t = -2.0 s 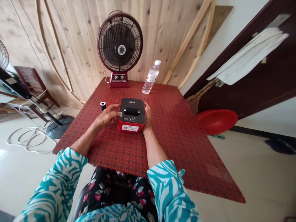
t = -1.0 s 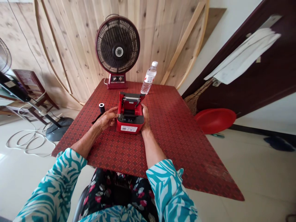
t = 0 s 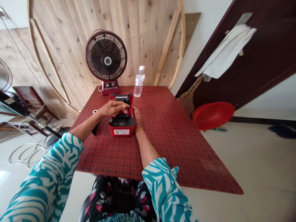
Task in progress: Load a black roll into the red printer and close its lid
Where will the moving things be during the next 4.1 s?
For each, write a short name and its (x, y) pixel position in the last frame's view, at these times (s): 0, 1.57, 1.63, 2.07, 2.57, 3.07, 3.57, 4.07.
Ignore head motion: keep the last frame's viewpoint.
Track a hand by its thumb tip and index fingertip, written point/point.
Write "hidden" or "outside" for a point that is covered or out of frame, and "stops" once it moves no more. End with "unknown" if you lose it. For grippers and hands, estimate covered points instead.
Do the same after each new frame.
black roll with white core: (122, 115) (123, 115) (123, 115) (120, 109) (111, 109) (103, 109) stops
black roll with white core: (96, 113) (96, 113) (96, 113) (96, 113) (96, 113) (95, 114) (108, 113) (123, 112)
left hand: (126, 108)/(128, 110) (123, 116)/(125, 116) (123, 117)/(125, 115) (118, 111)/(118, 106) unknown

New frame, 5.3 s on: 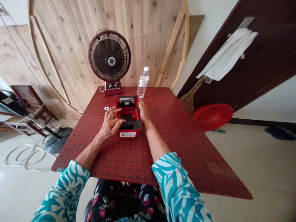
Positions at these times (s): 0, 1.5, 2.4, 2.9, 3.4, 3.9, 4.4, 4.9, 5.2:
left hand: (122, 121)/(125, 122) (116, 120)/(118, 115) (116, 122)/(116, 114) (116, 124)/(117, 116) (115, 120)/(115, 114) (127, 119)/(130, 120) (126, 119)/(128, 122) (124, 118)/(129, 115) (125, 117)/(128, 114)
right hand: (140, 100)/(134, 99) (141, 113)/(136, 110) (141, 113)/(134, 111) unknown

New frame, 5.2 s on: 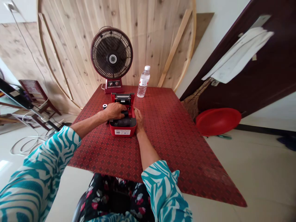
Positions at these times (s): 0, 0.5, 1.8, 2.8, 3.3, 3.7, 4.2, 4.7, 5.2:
black roll with white core: (105, 107) hidden (117, 111) (125, 116) (118, 114) stops
black roll with white core: (124, 113) (107, 107) hidden (102, 118) stops
left hand: (123, 114)/(125, 112) (107, 110)/(108, 103) (116, 113)/(119, 107) (121, 119)/(123, 120) (119, 126)/(122, 121) (113, 124)/(113, 111) (119, 132)/(116, 111) (119, 131)/(116, 114) (111, 118)/(112, 111)
right hand: (136, 110)/(132, 108) (136, 110)/(132, 108) (136, 109)/(132, 108) (135, 109)/(132, 108) (136, 97)/(131, 99) (135, 111)/(132, 109) (139, 111)/(133, 110) (140, 111)/(134, 111) (139, 111)/(136, 108)

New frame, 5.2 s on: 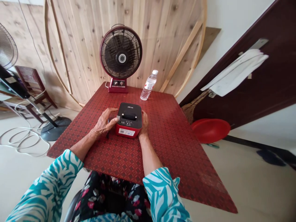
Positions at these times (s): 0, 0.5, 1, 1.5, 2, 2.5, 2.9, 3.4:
left hand: (117, 118)/(117, 110) (119, 116)/(115, 113) (119, 118)/(115, 115) (119, 119)/(114, 117) (120, 118)/(115, 116) (121, 108)/(122, 108) (124, 115)/(125, 117) unknown

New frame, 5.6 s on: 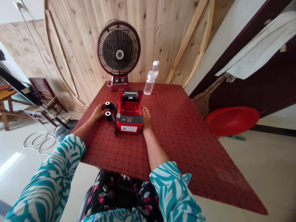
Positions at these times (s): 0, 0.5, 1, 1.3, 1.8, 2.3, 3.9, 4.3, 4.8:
black roll with white core: (108, 116) (105, 115) (130, 108) (129, 111) stops
left hand: (108, 109)/(107, 106) (107, 116)/(106, 112) (128, 111)/(132, 105) (125, 111)/(130, 113) (124, 104)/(122, 106) (118, 99)/(116, 91) (126, 125)/(124, 109) (127, 124)/(125, 110) (117, 113)/(121, 105)
right hand: (143, 108)/(139, 107) (143, 109)/(139, 107) (142, 108)/(139, 106) (142, 108)/(138, 106) (142, 108)/(139, 106) (142, 109)/(139, 107) (145, 105)/(140, 102) (143, 104)/(141, 101) unknown

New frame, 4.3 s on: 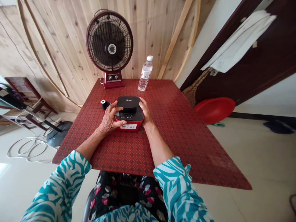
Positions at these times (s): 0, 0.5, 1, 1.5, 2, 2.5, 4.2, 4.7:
black roll with white core: (128, 111) (128, 111) (128, 111) (128, 111) (128, 111) (128, 111) (92, 89) (101, 99)
left hand: (126, 123)/(123, 109) (115, 112)/(118, 103) (118, 113)/(117, 106) (117, 114)/(118, 107) (117, 115)/(117, 107) (117, 111)/(116, 106) (97, 91)/(91, 88) (102, 103)/(99, 99)

